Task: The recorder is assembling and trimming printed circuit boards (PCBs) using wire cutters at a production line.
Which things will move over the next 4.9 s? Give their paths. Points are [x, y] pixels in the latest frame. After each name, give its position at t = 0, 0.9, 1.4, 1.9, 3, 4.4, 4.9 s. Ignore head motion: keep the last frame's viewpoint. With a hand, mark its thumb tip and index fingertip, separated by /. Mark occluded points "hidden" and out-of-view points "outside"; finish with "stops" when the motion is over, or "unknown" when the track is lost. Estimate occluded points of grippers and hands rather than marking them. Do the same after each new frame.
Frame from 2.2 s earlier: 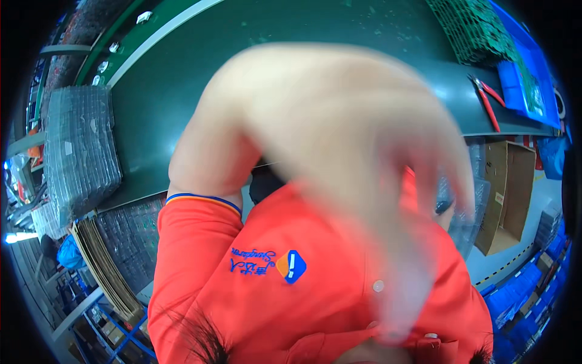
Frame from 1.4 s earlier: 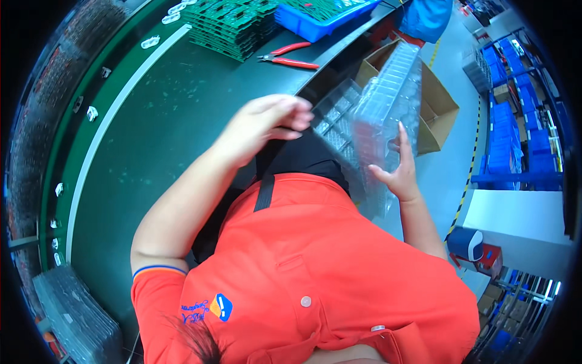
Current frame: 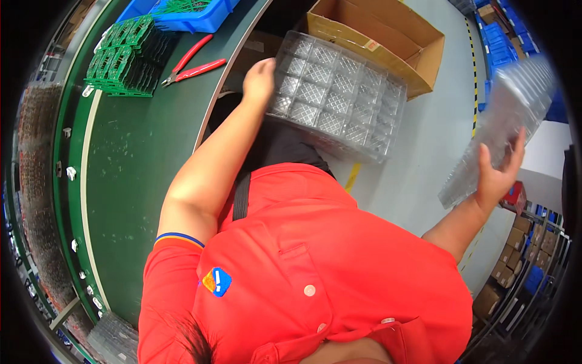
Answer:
clear plastic compartment tray: [500, 127] [488, 94] [488, 26] [48, 176] [135, 222] stops
clear plastic compartment tray: [336, 94] [365, 100] [347, 93] [252, 180] stops
green circuit board panel strip: hidden hidden hidden hidden hidden [114, 264] [101, 266]
green circuit board panel strip: hidden hidden hidden hidden hidden [112, 202] [100, 207]
left hand: [274, 63]/[275, 63] [292, 62]/[303, 68] [279, 47]/[275, 43] [101, 324]/[88, 303] [150, 330]/[142, 326] [118, 280]/[109, 264] [108, 276]/[95, 263]
right hand: [488, 142]/[521, 128] [499, 136]/[508, 101] [468, 60]/[491, 26] unknown

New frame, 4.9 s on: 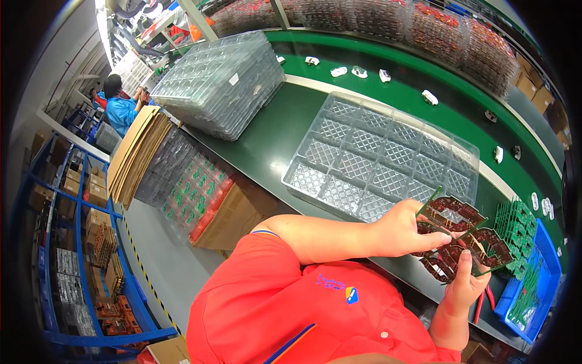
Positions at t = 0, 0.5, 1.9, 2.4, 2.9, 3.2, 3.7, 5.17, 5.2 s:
red-handled wire cutters: [484, 300] [484, 300] [484, 293] [489, 291] [504, 294] [497, 284] [454, 263] [427, 185] [424, 181]
green circuit board panel strip: [444, 223] [446, 195] [362, 168] [373, 180] [390, 208] [387, 218] [361, 254] [392, 174] [391, 174]
green circuit board panel strip: [475, 253] [481, 222] [465, 228] stops
left hand: [443, 243]/[455, 231] [453, 204]/[460, 197] [354, 194]/[360, 172] [369, 185]/[383, 169] [362, 198]/[367, 172] [362, 205]/[363, 159] [368, 239]/[371, 217] [379, 137]/[382, 141] [380, 140]/[382, 142]
right hand: [466, 253]/[466, 237] [474, 220]/[471, 207] [471, 298]/[487, 289] [484, 297]/[497, 289] [510, 313]/[513, 297] [489, 309]/[502, 279] [448, 289]/[459, 252] [415, 185]/[417, 159] [415, 184]/[417, 156]

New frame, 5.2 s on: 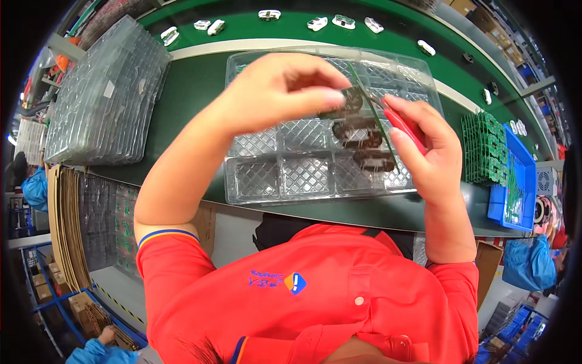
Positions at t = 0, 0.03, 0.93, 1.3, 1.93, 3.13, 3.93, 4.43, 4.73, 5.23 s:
red-handled wire cutters: [400, 126] [396, 122] [397, 166] [380, 176] [392, 168] [407, 152] [414, 158] [474, 154] [522, 220] [510, 216]
green circuit board panel strip: [359, 127] [359, 128] [351, 160] [342, 186] [356, 182] [368, 133] [377, 144] hidden hidden hidden
left hand: [327, 84]/[330, 86] [331, 88]/[332, 89] [330, 122]/[336, 120] [257, 131]/[259, 126] [272, 165]/[267, 159] [367, 115]/[365, 110] [318, 65]/[317, 62] [319, 74]/[315, 70] [315, 87]/[310, 84] [411, 156]/[427, 160]
right hand: [396, 135]/[390, 101] [396, 133]/[390, 98] [394, 176]/[382, 145] [377, 185]/[367, 158] [386, 181]/[383, 150] [403, 166]/[401, 136] [415, 165]/[410, 142] [474, 165]/[481, 148] [523, 205]/[527, 198] [506, 218]/[513, 208]

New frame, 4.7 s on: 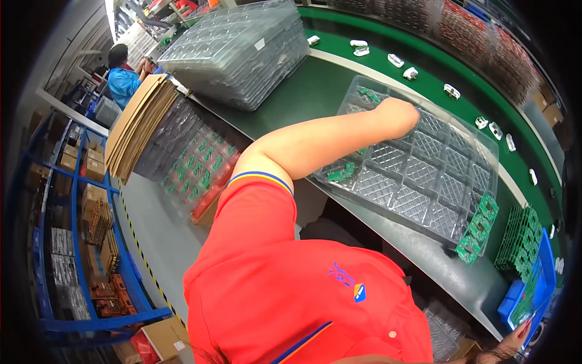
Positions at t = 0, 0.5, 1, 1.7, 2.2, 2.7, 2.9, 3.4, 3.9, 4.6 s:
red-handled wire cutters: [523, 329] [516, 314] [468, 313] [482, 304] [486, 290] [476, 285] [474, 287] [471, 283] [464, 285] [462, 283]
green circuit board panel strip: [477, 227] [475, 226] [469, 240] [491, 226] [466, 270] [456, 263] [457, 264] [462, 264] [463, 249] [464, 248]
left hand: [411, 131]/[408, 127] [460, 217]/[470, 227] [480, 238]/[486, 241] [496, 213]/[497, 207] [470, 248]/[477, 245] [455, 243]/[463, 239] [455, 246]/[464, 242] [463, 248]/[475, 245] [466, 220]/[480, 222] [467, 225]/[480, 221]
right hand: [530, 313]/[536, 309] [512, 315]/[521, 308] [461, 317]/[475, 306] [483, 313]/[487, 292] [484, 307]/[489, 279] [470, 303]/[480, 274] [469, 302]/[481, 274] [460, 290]/[481, 273] [459, 298]/[470, 273] [456, 288]/[476, 273]

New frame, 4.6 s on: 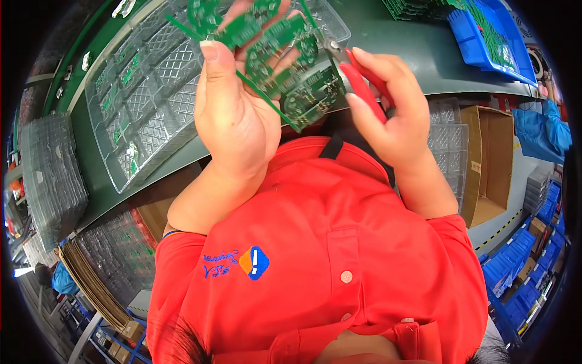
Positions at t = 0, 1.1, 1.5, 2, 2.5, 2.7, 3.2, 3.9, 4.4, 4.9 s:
red-handled wire cutters: [359, 84] [536, 69] [361, 82] [320, 92] [227, 61] [219, 77] [260, 61] [259, 29] outside outside
green circuit board panel strip: [273, 55] [299, 37] [271, 117] [247, 120] [212, 115] [191, 117] [246, 113] [211, 77] [212, 2] outside
left hand: [203, 43]/[251, 3] [230, 90]/[219, 50] [265, 100]/[256, 55] [231, 100]/[227, 60] [139, 92]/[143, 84] [150, 94]/[164, 90] [154, 109]/[152, 108] [150, 24]/[166, 30] [165, 7]/[167, 4] [170, 18]/[165, 24]

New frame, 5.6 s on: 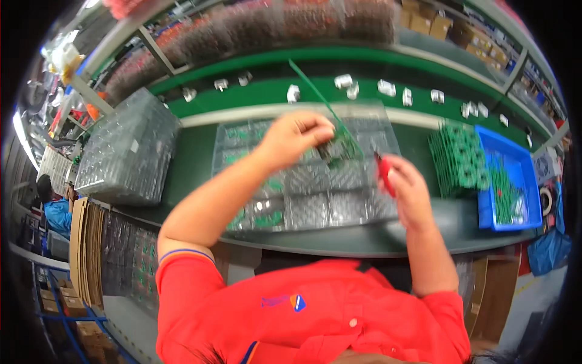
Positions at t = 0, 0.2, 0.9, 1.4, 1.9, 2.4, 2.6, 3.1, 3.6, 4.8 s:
clear plastic compartment tray: [305, 168] [305, 168] [305, 168] [305, 168] [305, 168] [305, 168] [305, 168] [305, 168] [287, 177] [318, 187]
red-handled wire cutters: [385, 171] [379, 180] [381, 207] [375, 214] [516, 225] [457, 249] [461, 245] [473, 240] [441, 226] [437, 190]
green circuit board panel strip: [338, 144] [342, 172] [351, 208] [346, 210] hidden hidden hidden hidden hidden hidden
full green circuit board panel: hidden hidden [461, 151] [461, 151] [461, 151] [460, 150] [462, 149] [431, 236] [400, 238] [378, 238]
small curved green circuit board: hidden hidden [320, 159] hidden hidden hidden hidden [279, 183] stops
left hand: [331, 137]/[332, 137] [336, 157]/[337, 157] [323, 158]/[324, 157] [348, 197]/[340, 198] [391, 181]/[386, 182] [446, 134]/[437, 138] [452, 134]/[445, 138] [410, 217]/[407, 216] [321, 238]/[320, 207] [373, 241]/[379, 235]
right hand: [388, 174]/[379, 161] [385, 188]/[376, 167] [388, 213]/[375, 199] [379, 218]/[384, 198] [509, 225]/[518, 215] [462, 252]/[454, 235] [464, 249]/[459, 233] [470, 246]/[456, 227] [427, 234]/[424, 216] [420, 203]/[416, 193]

